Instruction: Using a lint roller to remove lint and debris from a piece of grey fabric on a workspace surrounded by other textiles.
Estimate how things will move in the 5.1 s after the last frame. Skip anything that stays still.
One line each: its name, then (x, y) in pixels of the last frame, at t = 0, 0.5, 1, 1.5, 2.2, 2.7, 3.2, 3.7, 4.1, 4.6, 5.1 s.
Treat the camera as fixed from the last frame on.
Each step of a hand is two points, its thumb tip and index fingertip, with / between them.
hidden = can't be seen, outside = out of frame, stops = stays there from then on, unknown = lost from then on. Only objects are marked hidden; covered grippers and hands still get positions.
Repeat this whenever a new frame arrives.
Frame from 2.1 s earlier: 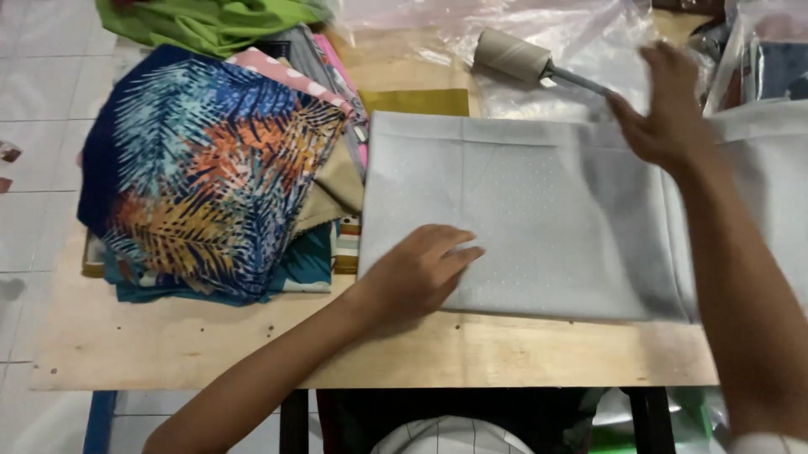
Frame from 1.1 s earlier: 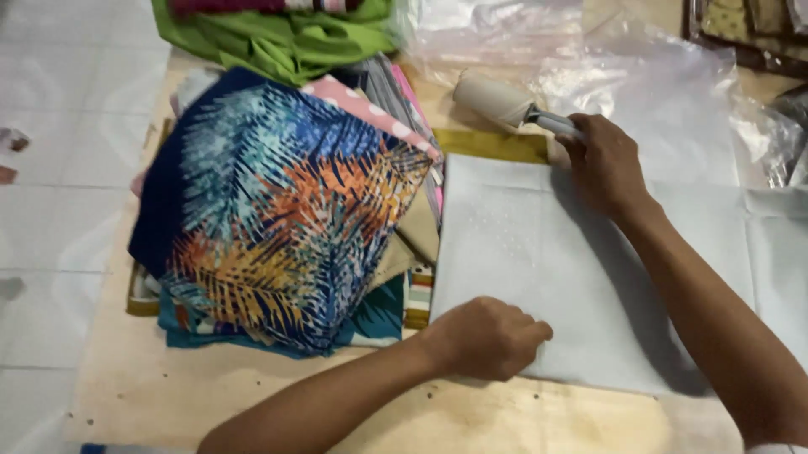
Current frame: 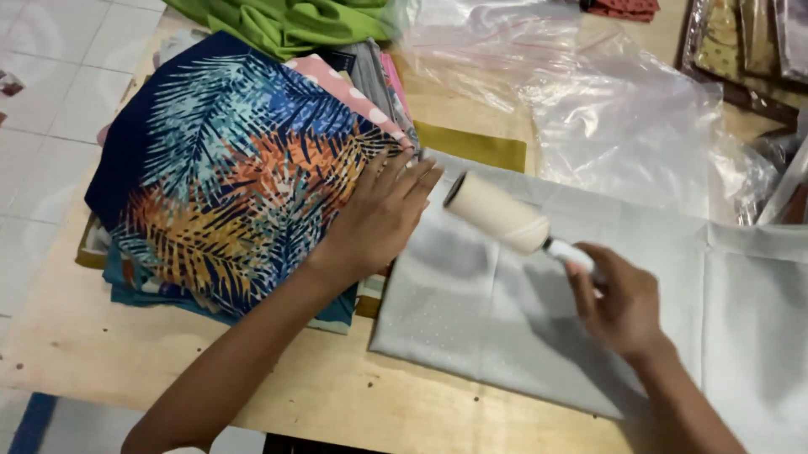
lint roller with grey handle: (525, 228) (466, 377) (469, 386) (476, 367) (633, 264) (715, 397) (794, 424) outside (670, 363) (684, 404) (655, 363)
left hand: (422, 206)/(442, 175) (422, 211)/(434, 177) (425, 210)/(435, 175) (433, 211)/(448, 183) (438, 218)/(465, 175) (445, 214)/(468, 178) (514, 283)/(550, 238) (534, 324)/(556, 261) (528, 326)/(552, 262) (520, 330)/(543, 265) (515, 332)/(541, 266)
right hand: (569, 265)/(577, 244) (521, 360)/(537, 349) (521, 371)/(535, 353) (527, 372)/(541, 345) (625, 341)/(640, 316) outside outside outside (666, 453)/(693, 431) outside/(674, 449) (661, 440)/(666, 433)

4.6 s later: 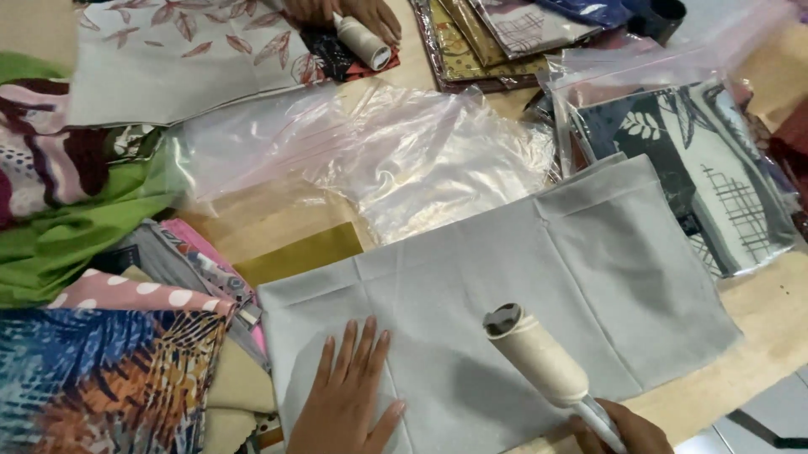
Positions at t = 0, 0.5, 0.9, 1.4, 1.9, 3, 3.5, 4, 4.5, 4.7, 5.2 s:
lint roller with grey handle: (559, 378) (512, 365) (515, 364) (501, 369) (529, 303) (502, 310) (535, 273) (574, 235) (696, 220) (575, 238) (730, 190)
left hand: (403, 407)/(385, 337) (404, 407)/(385, 338) (405, 407)/(386, 337) (395, 410)/(378, 338) (395, 410)/(379, 338) (399, 404)/(381, 329) (337, 357)/(313, 300) (334, 361)/(299, 307) stops
right hand: (577, 428)/(585, 411) (564, 420)/(565, 409) (559, 418)/(567, 411) (549, 417)/(556, 399) (578, 394)/(580, 363) (546, 367)/(550, 376) (579, 325)/(586, 310) (615, 290)/(625, 278) (690, 284)/(700, 273) (627, 291)/(647, 273) (760, 259)/(786, 249)

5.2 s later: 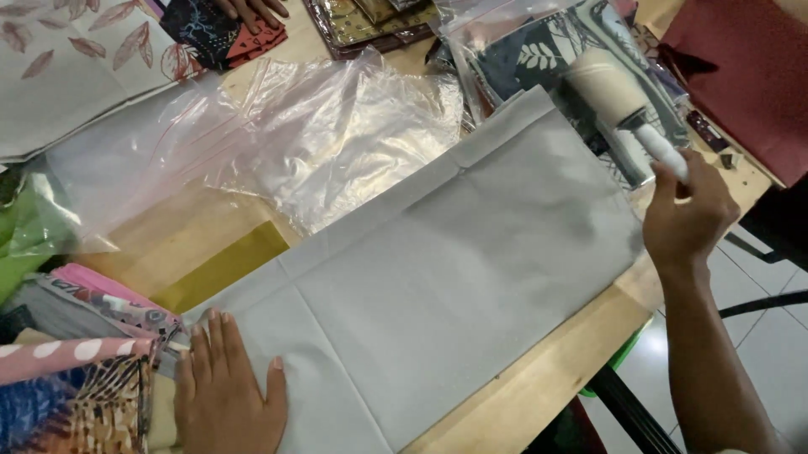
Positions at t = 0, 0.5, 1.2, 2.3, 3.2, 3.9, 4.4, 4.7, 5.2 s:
lint roller with grey handle: (622, 106) (611, 212) (664, 232) (562, 305) (495, 348) (431, 376) (415, 391) (422, 441) (404, 419)
left hand: (275, 365)/(221, 320) (280, 364)/(227, 321) (279, 365)/(225, 321) (251, 384)/(191, 341) (253, 378)/(191, 338) stops
right hand: (658, 167)/(678, 153) (669, 252)/(688, 243) (716, 293)/(726, 298) (636, 313)/(639, 315) (596, 328)/(567, 343) (513, 333)/(507, 342) (481, 355)/(485, 352) (479, 367)/(480, 357) (482, 358)/(479, 358)

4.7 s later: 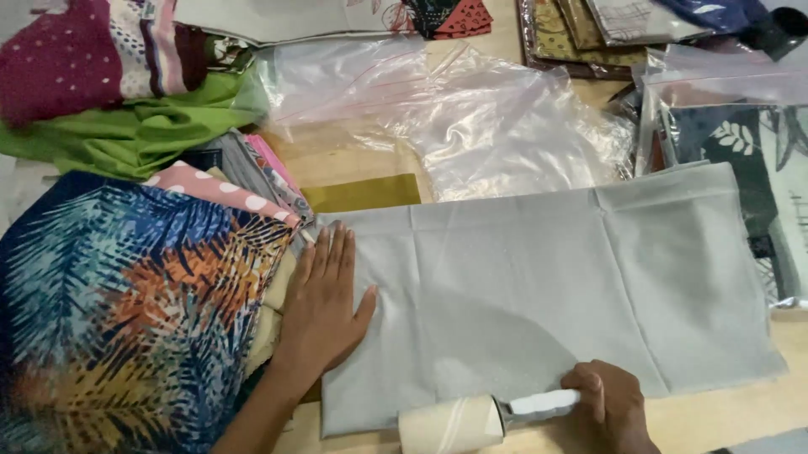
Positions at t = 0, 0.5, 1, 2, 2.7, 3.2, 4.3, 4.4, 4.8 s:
lint roller with grey handle: (477, 421) (476, 391) (477, 364) (414, 397) (439, 318) (439, 370) (449, 381) (453, 384) (463, 393)
left hand: (370, 290)/(343, 232) (375, 288)/(345, 230) (375, 289)/(347, 230) (377, 297)/(347, 239) (374, 313)/(357, 241) (390, 294)/(362, 239) stops
right hand: (557, 386)/(570, 374) (577, 373)/(568, 375) (565, 378)/(574, 369) (506, 344)/(510, 360) (535, 301)/(534, 340) (509, 350)/(502, 334) (490, 385)/(478, 358) (493, 388)/(481, 361) (500, 390)/(497, 373)

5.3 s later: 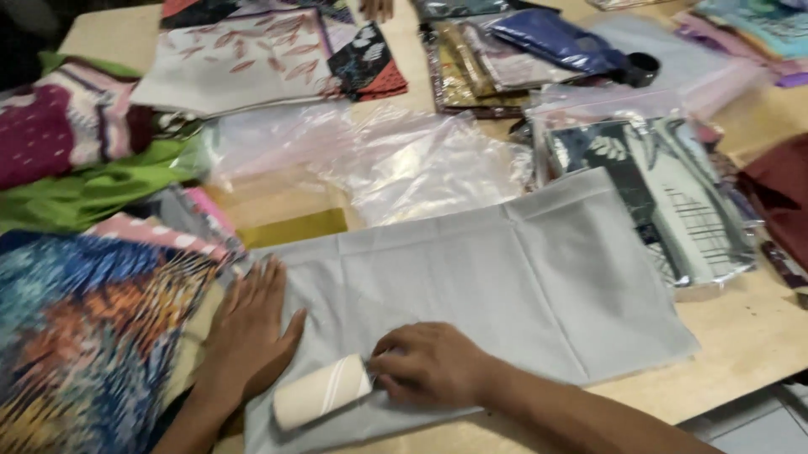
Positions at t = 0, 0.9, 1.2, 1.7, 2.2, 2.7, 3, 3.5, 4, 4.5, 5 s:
lint roller with grey handle: (345, 382) (374, 312) (405, 266) (392, 289) (335, 195) (439, 264) (586, 209) (540, 298) (521, 192) (372, 138) (381, 159)
left hand: (301, 314)/(276, 265) (290, 314)/(266, 269) (278, 310)/(247, 258) (352, 425)/(378, 387) (351, 448)/(381, 391) (313, 295)/(287, 255) (317, 299)/(289, 257) (315, 299)/(284, 253) (303, 293)/(271, 250) (298, 289)/(265, 248) (305, 291)/(270, 243)
right hand: (387, 382)/(374, 369) (399, 328)/(396, 299) (416, 289)/(411, 256) (413, 295)/(386, 270) (348, 209)/(349, 196) (453, 292)/(464, 281) (603, 246)/(618, 243) (558, 327)/(570, 330) (528, 229)/(541, 216) (380, 158)/(381, 145) (393, 179)/(406, 150)

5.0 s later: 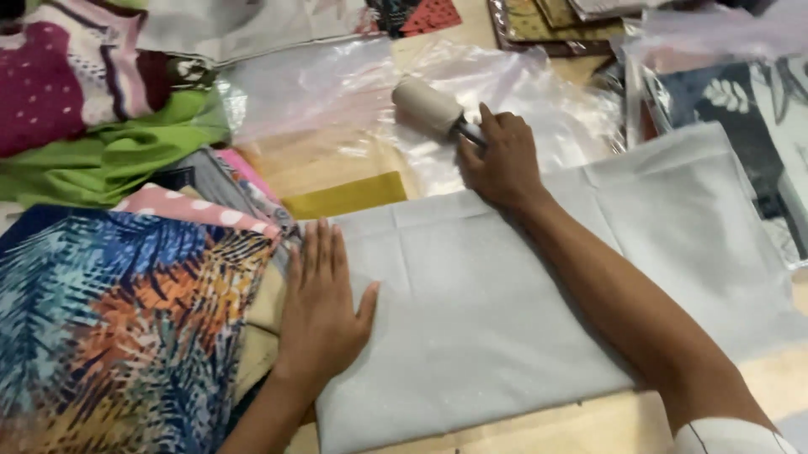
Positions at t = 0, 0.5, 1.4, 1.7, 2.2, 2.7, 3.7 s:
folded grey fabric: (537, 296) (537, 296) (538, 293) (530, 305) (521, 314) (542, 308) (455, 314)
left hand: (374, 285)/(331, 229) (410, 283)/(418, 231) (668, 170)/(683, 141) (688, 179)/(688, 149) (697, 171)/(727, 129) (659, 149)/(721, 142) (349, 222)/(368, 230)
right hand: (464, 143)/(481, 106) (649, 182)/(657, 149) (777, 310)/outside (801, 335)/outside (762, 339)/(791, 324) (748, 376)/(784, 354) outside/(422, 426)

